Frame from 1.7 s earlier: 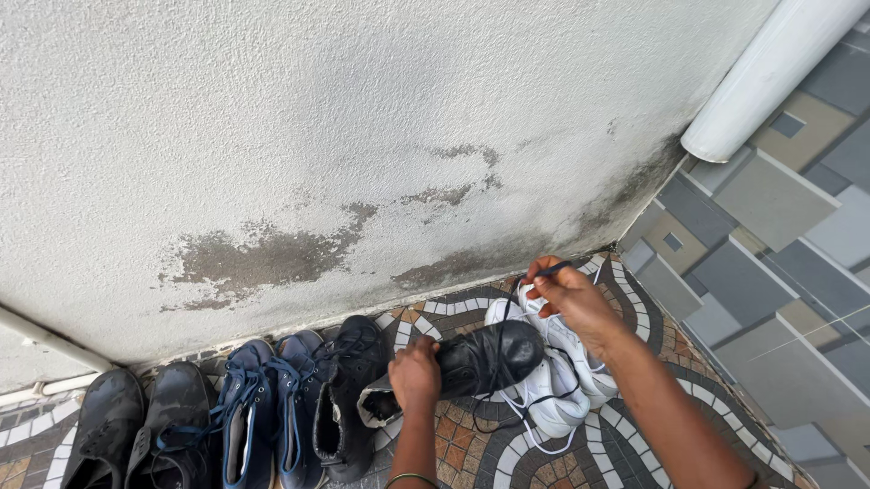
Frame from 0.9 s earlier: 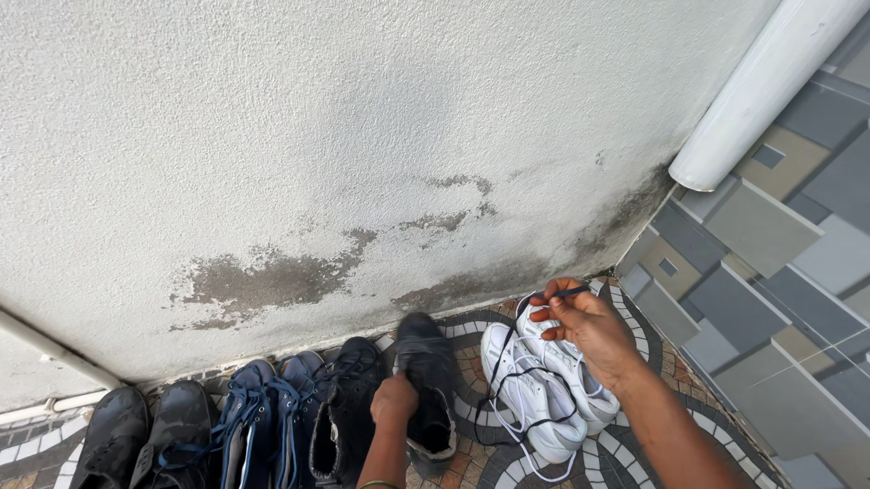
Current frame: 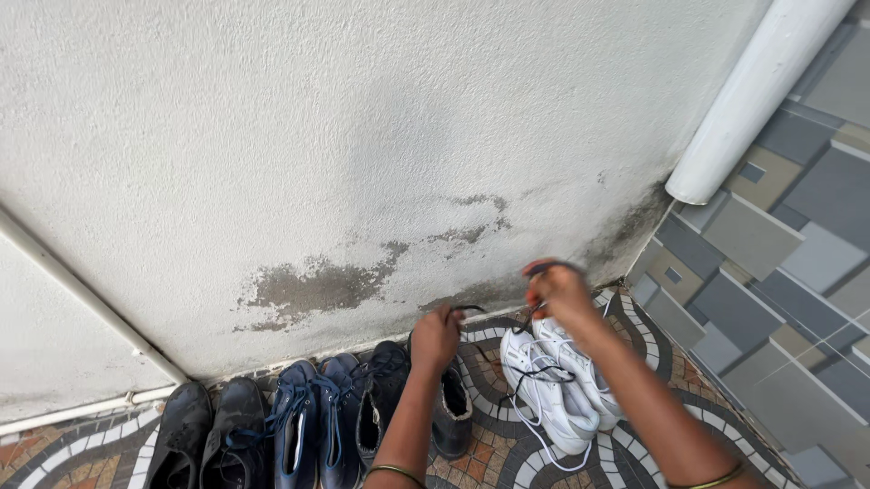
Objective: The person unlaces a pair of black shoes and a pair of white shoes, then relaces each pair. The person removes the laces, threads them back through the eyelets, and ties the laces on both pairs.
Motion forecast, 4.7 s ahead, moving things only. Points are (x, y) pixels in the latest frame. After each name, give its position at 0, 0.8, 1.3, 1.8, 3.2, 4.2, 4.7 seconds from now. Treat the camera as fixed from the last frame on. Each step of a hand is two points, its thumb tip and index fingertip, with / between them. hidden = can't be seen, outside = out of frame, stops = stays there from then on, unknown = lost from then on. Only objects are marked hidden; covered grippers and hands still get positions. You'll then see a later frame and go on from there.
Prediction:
black shoelace: (510, 323) (511, 287) (486, 311) (495, 273) (429, 307) (418, 339) (434, 352)
left hand: (456, 312)/(455, 316) (475, 342)/(485, 356) (488, 293)/(477, 281) (486, 352)/(483, 348) (406, 345)/(390, 328) (420, 385)/(403, 370) (470, 386)/(440, 359)
right hand: (534, 281)/(524, 277) (535, 226)/(522, 228) (484, 316)/(474, 321) (510, 231)/(502, 233) (443, 305)/(432, 298) (433, 334)/(422, 328) (471, 353)/(459, 344)

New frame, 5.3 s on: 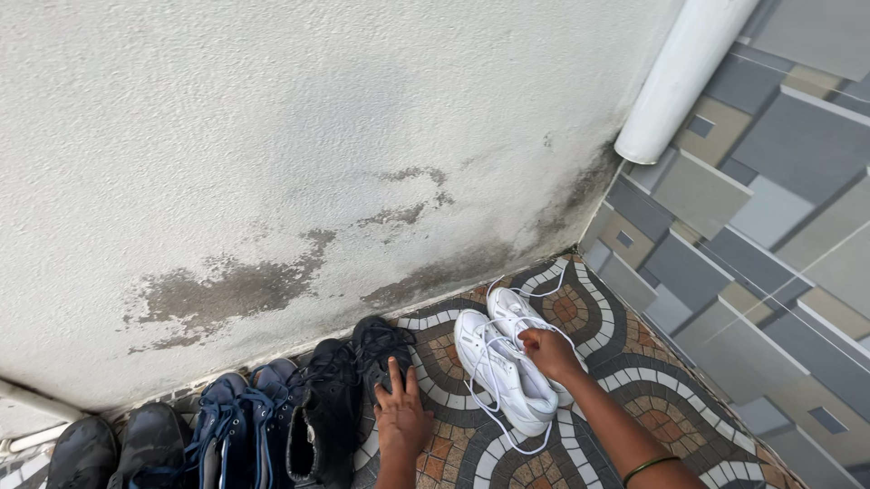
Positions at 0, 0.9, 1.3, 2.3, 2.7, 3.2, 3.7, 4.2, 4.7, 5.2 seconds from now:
white sneaker with laces: (503, 372) (441, 369) stops
white sneaker without laces: (531, 333) (531, 333) (531, 348) (477, 338) (496, 358) stops
white shoelace: (521, 326) (521, 326) (521, 326) (521, 326) (465, 308) (460, 292) (559, 187) (549, 331) (606, 325) (558, 337)
left hand: (429, 415)/(408, 366) (426, 411)/(408, 365) (427, 415)/(410, 368) (421, 409)/(408, 366) (434, 409)/(408, 368) (461, 291)/(452, 275) (459, 329)/(465, 341) (438, 254)/(453, 259) (495, 320)/(514, 328) (458, 286)/(473, 287)
right hand: (528, 350)/(521, 338) (445, 396)/(453, 360) (559, 368)/(574, 350) (473, 371)/(474, 359) (473, 321)/(472, 326) (425, 255)/(423, 266) (503, 58)/(490, 79) (491, 311)/(462, 332) (497, 210)/(481, 217) (498, 318)/(497, 302)

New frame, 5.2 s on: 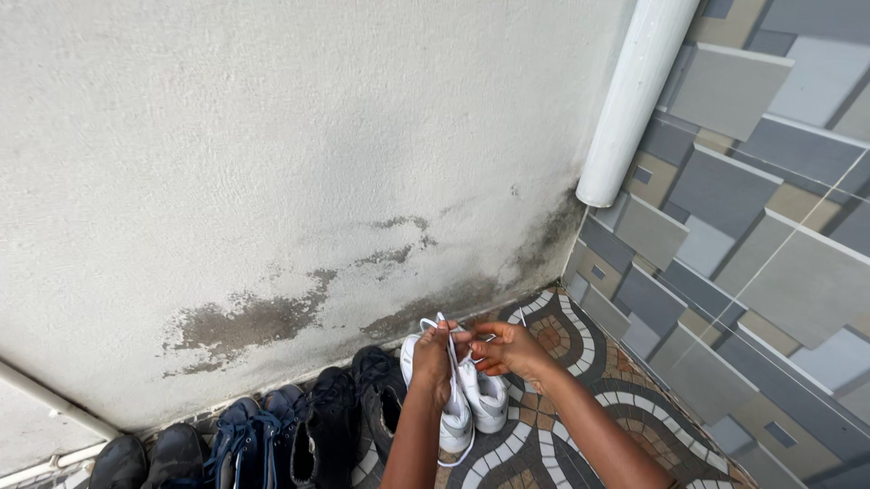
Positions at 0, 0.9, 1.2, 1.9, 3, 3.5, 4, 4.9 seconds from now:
white sneaker without laces: (483, 388) (483, 388) (483, 388) (483, 388) (475, 374) (487, 410) (499, 419) (499, 419)
white shoelace: (449, 340) (430, 308) (441, 308) (485, 305) (566, 311) (539, 322) (533, 320) (534, 302)
left hand: (442, 321)/(455, 322) (438, 323)/(454, 318) (439, 322)/(457, 319) (353, 298)/(367, 298) (512, 439)/(497, 410) (518, 478)/(516, 463) (497, 397)/(496, 397) (488, 366)/(497, 371)
right hand: (474, 348)/(477, 335) (455, 359)/(456, 360) (461, 361)/(455, 357) (623, 325)/(620, 332) (622, 322)/(611, 323) (515, 368)/(516, 367) (503, 368)/(500, 365) (488, 353)/(484, 348)

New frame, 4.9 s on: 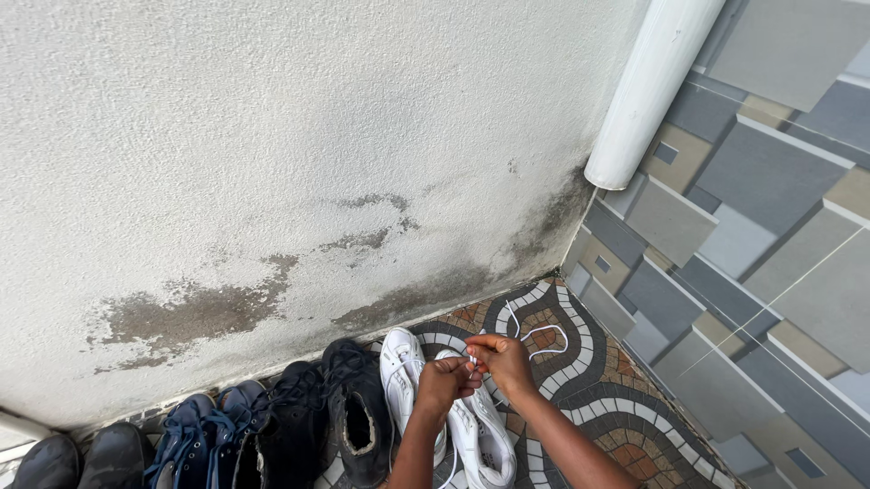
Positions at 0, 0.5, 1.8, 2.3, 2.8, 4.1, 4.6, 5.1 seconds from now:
white sneaker without laces: (478, 427) (478, 427) (476, 415) (474, 413) (489, 440) (491, 442) (493, 444) (491, 458)
white shoelace: (523, 340) (498, 350) (518, 365) stops
left hand: (470, 363)/(479, 369) (470, 358)/(474, 365) (476, 452)/(445, 410) (478, 447)/(441, 427) outside/(461, 454) (495, 472)/(471, 422) (500, 434)/(481, 414) (490, 465)/(479, 428)
right hand: (470, 348)/(467, 342) (478, 351)/(465, 337) (512, 400)/(510, 399) (501, 410)/(502, 407) (507, 427)/(505, 430) (505, 417)/(505, 417) (504, 426)/(505, 426) (503, 432)/(502, 430)

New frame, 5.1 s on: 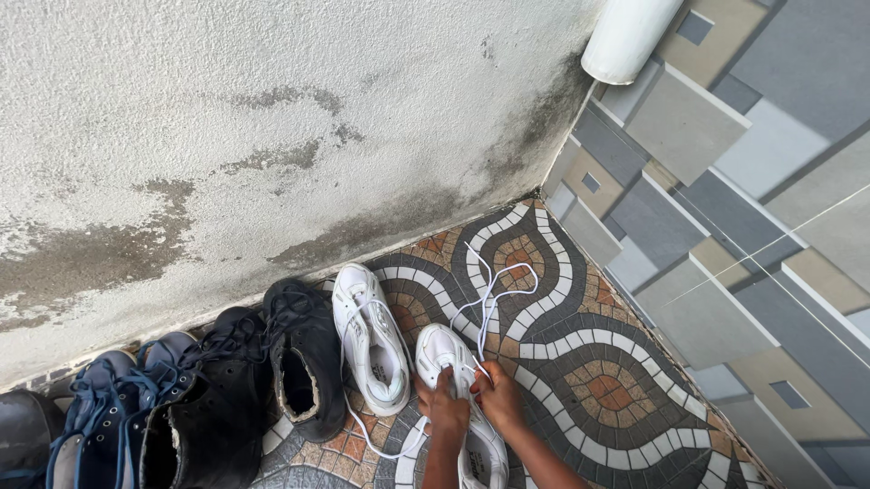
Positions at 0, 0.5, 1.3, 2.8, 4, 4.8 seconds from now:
white sneaker without laces: (464, 403) (461, 404) (464, 406) (462, 404) (517, 393) (556, 389)
white shoelace: (489, 297) (488, 298) (488, 300) (486, 296) (502, 288) (521, 295)
left hand: (462, 408)/(451, 370) (457, 404)/(452, 372) (457, 389)/(450, 371) (454, 381)/(445, 367) (508, 387)/(495, 352) (550, 363)/(549, 353)
right hand: (477, 372)/(475, 370) (472, 372)/(472, 371) (468, 371)/(467, 367) (464, 366)/(464, 363) (521, 363)/(525, 358) (556, 362)/(559, 359)

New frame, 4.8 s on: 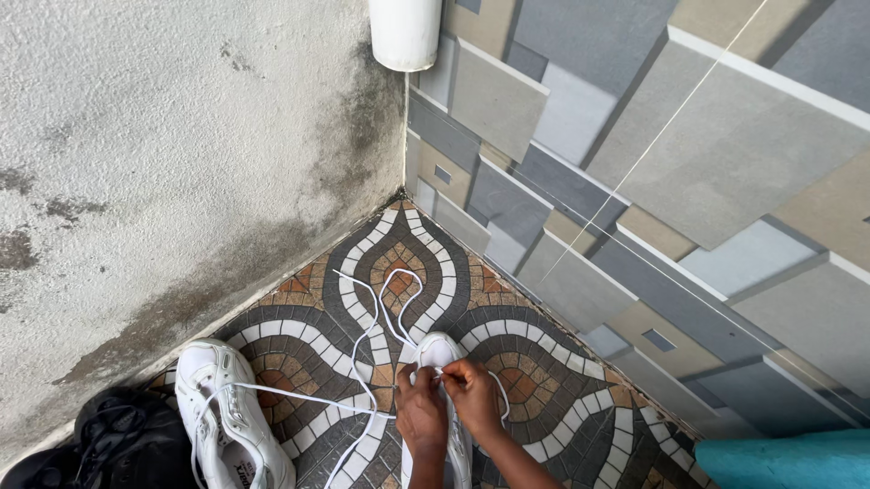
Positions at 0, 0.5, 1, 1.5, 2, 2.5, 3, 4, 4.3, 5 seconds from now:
left hand: (434, 385)/(431, 373) (429, 384)/(428, 375) (428, 385)/(426, 378) (427, 386)/(422, 379) (427, 388)/(426, 378) (429, 383)/(421, 374) (425, 387)/(425, 378) (375, 352)/(385, 354) (395, 362)/(380, 334) (430, 367)/(426, 366)
right hand: (445, 378)/(448, 373) (446, 381)/(448, 378) (444, 382)/(444, 377) (438, 377)/(438, 375) (447, 381)/(442, 377) (440, 373)/(441, 371) (435, 375)/(438, 374) (454, 388)/(444, 364) (453, 380)/(443, 364) (466, 347)/(465, 342)

